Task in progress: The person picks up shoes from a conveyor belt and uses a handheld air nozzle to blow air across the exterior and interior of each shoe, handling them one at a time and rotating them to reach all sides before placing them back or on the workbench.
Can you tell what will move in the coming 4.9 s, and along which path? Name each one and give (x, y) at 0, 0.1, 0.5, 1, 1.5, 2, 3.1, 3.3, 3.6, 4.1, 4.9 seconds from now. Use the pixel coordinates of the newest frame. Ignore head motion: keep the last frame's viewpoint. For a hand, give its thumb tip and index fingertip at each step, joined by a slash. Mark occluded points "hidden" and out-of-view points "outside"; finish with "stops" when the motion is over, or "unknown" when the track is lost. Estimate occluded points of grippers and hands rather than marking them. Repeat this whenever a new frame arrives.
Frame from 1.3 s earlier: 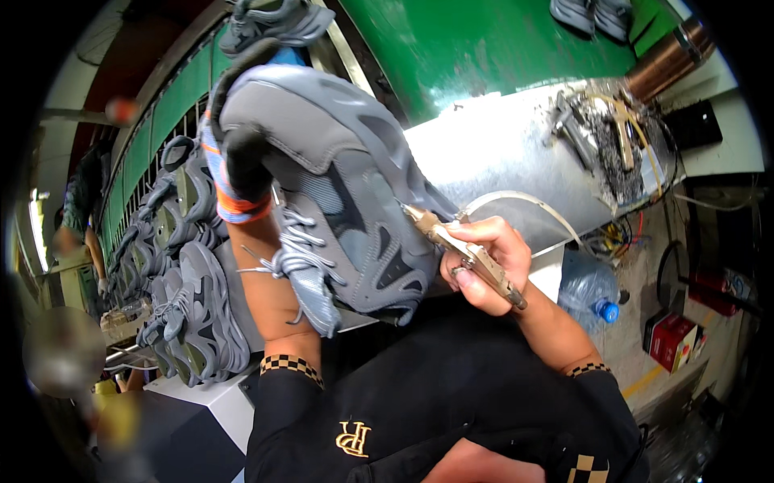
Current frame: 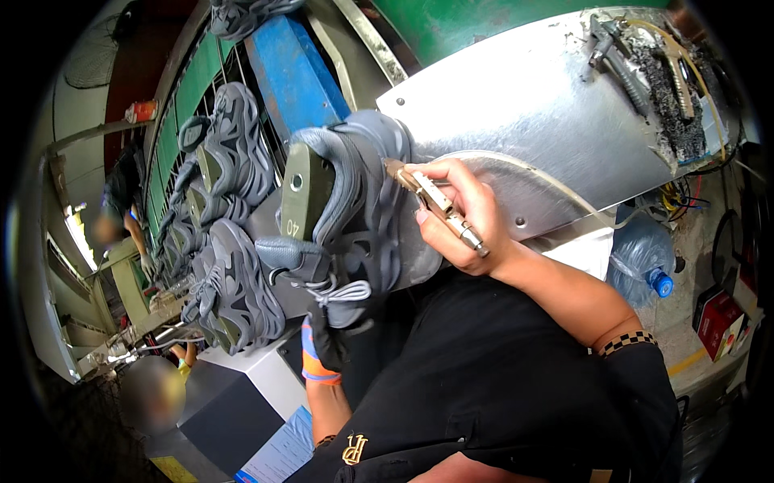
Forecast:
grey sneaker: (342, 211) (340, 216) (345, 209) (351, 200) (391, 198) (380, 190) hidden hidden hidden hidden hidden
grey sneaker: (236, 142) (236, 142) (236, 142) (236, 142) (236, 142) (236, 142) (236, 142) (236, 142) (160, 106) (276, 268) (375, 165)
brass air nozzle with hose: (435, 205) (433, 212) (436, 210) (473, 235) (567, 239) (541, 245) (621, 143) (618, 149) (606, 138) (688, 194) (398, 249)
left hand: (311, 302)/(336, 284) (325, 305)/(363, 290) (352, 291)/(399, 278) (361, 271)/(425, 262) (436, 222)/(512, 230) (473, 165)/(542, 179) outside (201, 99)/(205, 97) (185, 131)/(184, 129) (214, 305)/(130, 262) (177, 202)/(129, 75)
right hand: (423, 218)/(411, 176) (422, 222)/(411, 182) (424, 225)/(410, 189) (463, 249)/(447, 216) (543, 258)/(531, 216) (527, 245)/(535, 198) (612, 149)/(620, 111) (606, 162)/(617, 122) (591, 138)/(599, 99) (667, 180)/(679, 151) (409, 304)/(262, 130)

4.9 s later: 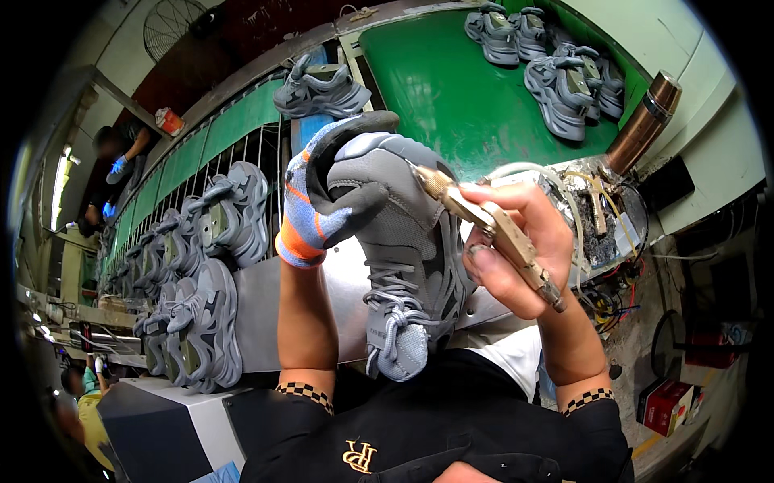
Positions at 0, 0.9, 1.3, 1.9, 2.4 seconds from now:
grey sneaker: (405, 248) (368, 238) (363, 242) (341, 263) (336, 297)
brass air nozzle with hose: (490, 232) (470, 301) (474, 310) (438, 289) (419, 305)
left hand: (388, 194)/(383, 119) (297, 167)/(301, 145) (287, 183)/(291, 167) (254, 278)/(265, 266) (300, 360)/(326, 363)
right hand: (481, 257)/(470, 195) (461, 313)/(459, 281) (466, 321)/(463, 291) (428, 293)/(427, 261) (412, 312)/(411, 279)

